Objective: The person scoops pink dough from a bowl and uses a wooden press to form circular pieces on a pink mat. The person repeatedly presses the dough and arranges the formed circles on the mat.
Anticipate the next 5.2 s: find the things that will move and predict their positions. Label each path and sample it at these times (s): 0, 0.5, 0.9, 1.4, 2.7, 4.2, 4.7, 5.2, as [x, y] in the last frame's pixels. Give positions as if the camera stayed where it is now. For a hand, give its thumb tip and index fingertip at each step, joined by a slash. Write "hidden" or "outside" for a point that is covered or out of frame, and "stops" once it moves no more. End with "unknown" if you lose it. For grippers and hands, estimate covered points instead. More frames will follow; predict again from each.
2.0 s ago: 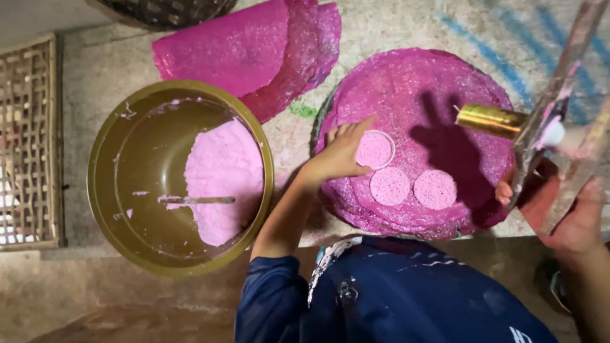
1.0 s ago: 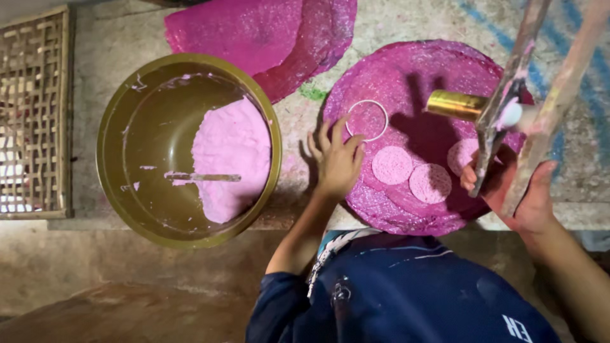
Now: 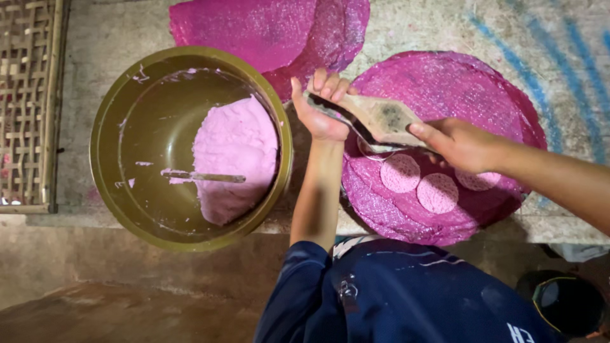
wooden dough press with brass nozzle: [389, 122] [396, 109] [391, 118] [395, 105] [537, 122] [186, 300] [93, 259] [81, 266]
white ring mold: [377, 141] [377, 141] [377, 141] [377, 141] [385, 136] [375, 96] stops
dough knife with wooden handle: [205, 176] [205, 176] [205, 176] [205, 176] [205, 176] [205, 176] [220, 178] [235, 179]
left hand: [292, 77]/[317, 90] [314, 66]/[333, 79] [312, 75]/[329, 87] [317, 66]/[334, 77] [400, 146]/[369, 97] outside/[214, 295] [125, 258]/[89, 256] [112, 261]/[80, 259]
right hand: [416, 128]/[419, 148] [427, 117]/[434, 120] [422, 124]/[425, 136] [422, 112]/[432, 124] [572, 176]/[520, 167] [224, 191]/[183, 217] [189, 199]/[194, 189] [218, 232]/[215, 220]

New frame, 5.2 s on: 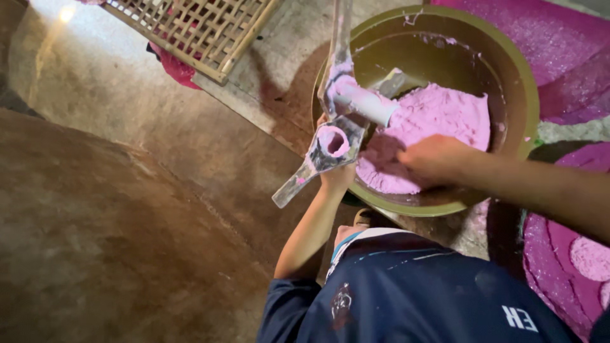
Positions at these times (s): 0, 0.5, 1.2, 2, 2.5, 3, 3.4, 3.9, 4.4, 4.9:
wooden dough press with brass nozzle: [335, 124] [392, 143] [399, 126] [380, 125] [352, 88] [330, 62] [515, 164] outside outside outside
dough knife with wooden handle: [398, 152] [467, 149] [426, 146] [431, 146] [401, 152] [396, 151] [369, 139] stops
round tray with pink mesh mat: [577, 233] [577, 233] [577, 233] [577, 233] [577, 233] [577, 233] [577, 233] [577, 233] [577, 233] [546, 211]
left hand: [355, 137]/[342, 118] [394, 150]/[388, 113] [405, 147]/[405, 109] [376, 143]/[385, 129] [369, 111]/[351, 76] [338, 84]/[324, 57] [455, 201]/[472, 176] outside outside [507, 152]/[508, 147]
right hand: [422, 176]/[421, 167] [517, 161]/[502, 149] [446, 154]/[435, 142] [485, 167]/[480, 152] [429, 169]/[421, 147] [424, 170]/[412, 148] outside outside outside outside

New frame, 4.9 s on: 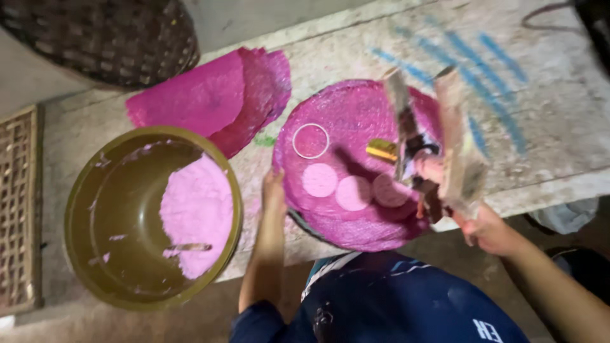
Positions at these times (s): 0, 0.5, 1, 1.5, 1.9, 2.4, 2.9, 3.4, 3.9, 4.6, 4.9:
wooden dough press with brass nozzle: [434, 162] [398, 150] [358, 171] [310, 164] [299, 162] [295, 151] [304, 146] [303, 148] [376, 147] [345, 155] [316, 139]
white ring mold: [311, 141] [311, 141] [311, 141] [311, 141] [311, 141] [311, 141] [311, 141] [311, 141] [302, 182] [304, 155] [304, 155]
left hand: [284, 167]/[286, 159] [316, 196]/[310, 183] [300, 185]/[289, 159] [227, 135]/[238, 128] [235, 134]/[241, 140] [228, 120]/[236, 122] [242, 115]/[250, 117] [233, 118]/[253, 106] [307, 205]/[295, 160] [282, 132]/[298, 112] [241, 109]/[255, 113]
right hand: [471, 223]/[435, 191] [422, 212]/[393, 184] [385, 221]/[363, 207] [347, 166]/[363, 199] [321, 168]/[350, 201] [321, 163]/[339, 181] [330, 154]/[342, 165] [338, 165]/[336, 159] [409, 179]/[379, 176] [383, 167]/[378, 193] [345, 137]/[368, 168]

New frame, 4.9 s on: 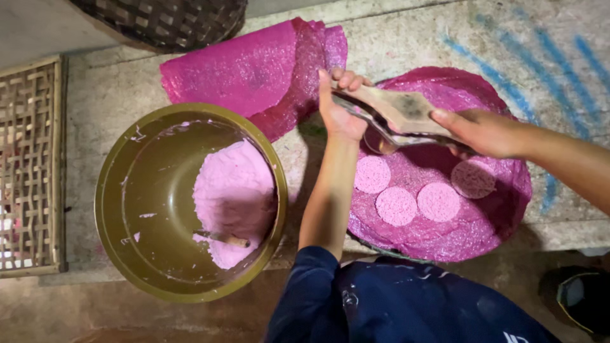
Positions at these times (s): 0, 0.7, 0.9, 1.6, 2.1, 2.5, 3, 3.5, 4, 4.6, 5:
wooden dough press with brass nozzle: [402, 114] [396, 102] [384, 104] [399, 93] [409, 79] [475, 75] [554, 123] [526, 111] [416, 339] outside [117, 308]
white ring mold: [381, 133] [381, 133] [381, 133] [381, 133] [381, 126] [381, 120] [410, 140] [420, 141] stops
dough knife with wooden handle: [223, 238] [223, 238] [223, 238] [223, 238] [223, 238] [223, 238] [223, 238] [223, 238] [223, 238] [223, 238] [236, 250]
left hand: [321, 72]/[336, 78] [328, 66]/[335, 76] [319, 63]/[326, 75] [330, 52]/[337, 64] [342, 97]/[351, 95] [392, 141]/[363, 92] [422, 164]/[413, 125] [445, 182]/[434, 133] [402, 309]/[413, 288] outside [151, 314]/[140, 305]
right hand: [436, 115]/[450, 150] [425, 110]/[438, 109] [415, 113]/[420, 119] [428, 99]/[435, 101] [441, 91]/[438, 99] [504, 104]/[479, 126] [575, 168]/[525, 172] [549, 168]/[524, 157] outside/[436, 299] [272, 316]/[237, 298] [214, 257]/[215, 238]

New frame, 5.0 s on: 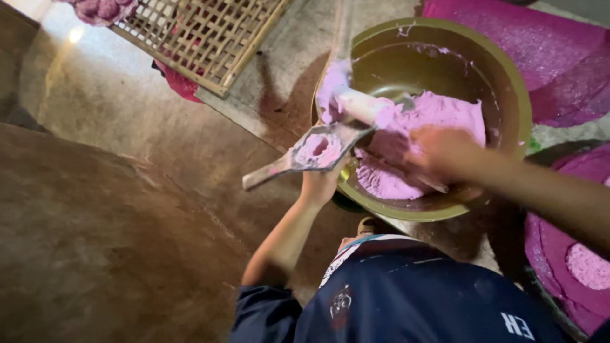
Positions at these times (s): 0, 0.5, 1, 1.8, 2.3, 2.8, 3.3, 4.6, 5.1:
wooden dough press with brass nozzle: [329, 133] [343, 136] [341, 119] [379, 138] [358, 97] [370, 103] [392, 141] [344, 109] [323, 81]
dough knife with wooden handle: [419, 173] [433, 180] [447, 187] [427, 154] [409, 169] [432, 147] [425, 158] [401, 122] [365, 150]
left hand: [345, 158]/[343, 146] [359, 144]/[347, 125] [360, 127]/[351, 112] [380, 158]/[376, 141] [374, 120]/[359, 82] [380, 111]/[348, 72] [392, 165]/[395, 149] [364, 125]/[353, 105] [341, 112]/[339, 94]
right hand: [413, 161]/[420, 149] [406, 147]/[405, 146] [482, 189]/[464, 179] [471, 171]/[446, 152] [430, 188]/[420, 164] [460, 165]/[454, 153] [463, 162]/[454, 154] [416, 147]/[408, 128] [409, 174]/[402, 136]

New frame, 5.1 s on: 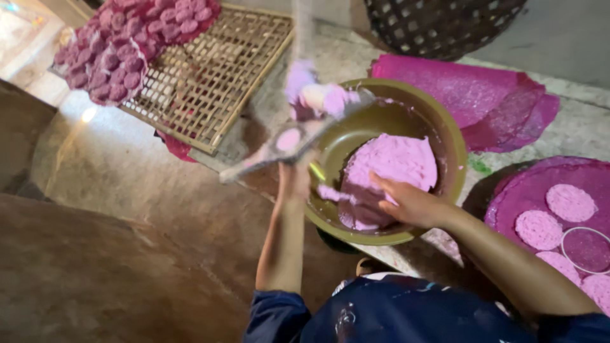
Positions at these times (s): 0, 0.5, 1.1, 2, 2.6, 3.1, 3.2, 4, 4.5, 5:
wooden dough press with brass nozzle: [295, 126] [564, 239] outside outside [582, 204] [582, 187] [580, 188] [590, 187] outside outside
white ring mold: [586, 250] [586, 250] [586, 250] [586, 250] [586, 250] [586, 250] [586, 250] [586, 250] [551, 216] [609, 184]
left hand: [314, 151]/[311, 136] [507, 261]/[514, 222] outside [589, 131]/outside [523, 137]/[532, 142] [536, 121]/[542, 127] [534, 121]/[540, 128] [552, 119]/[563, 123] [546, 235]/[573, 188] [595, 189]/outside
right hand: [383, 202]/[371, 168] outside outside outside outside/[607, 269] outside/[605, 242] [609, 216]/[596, 246] outside/[604, 238] outside outside

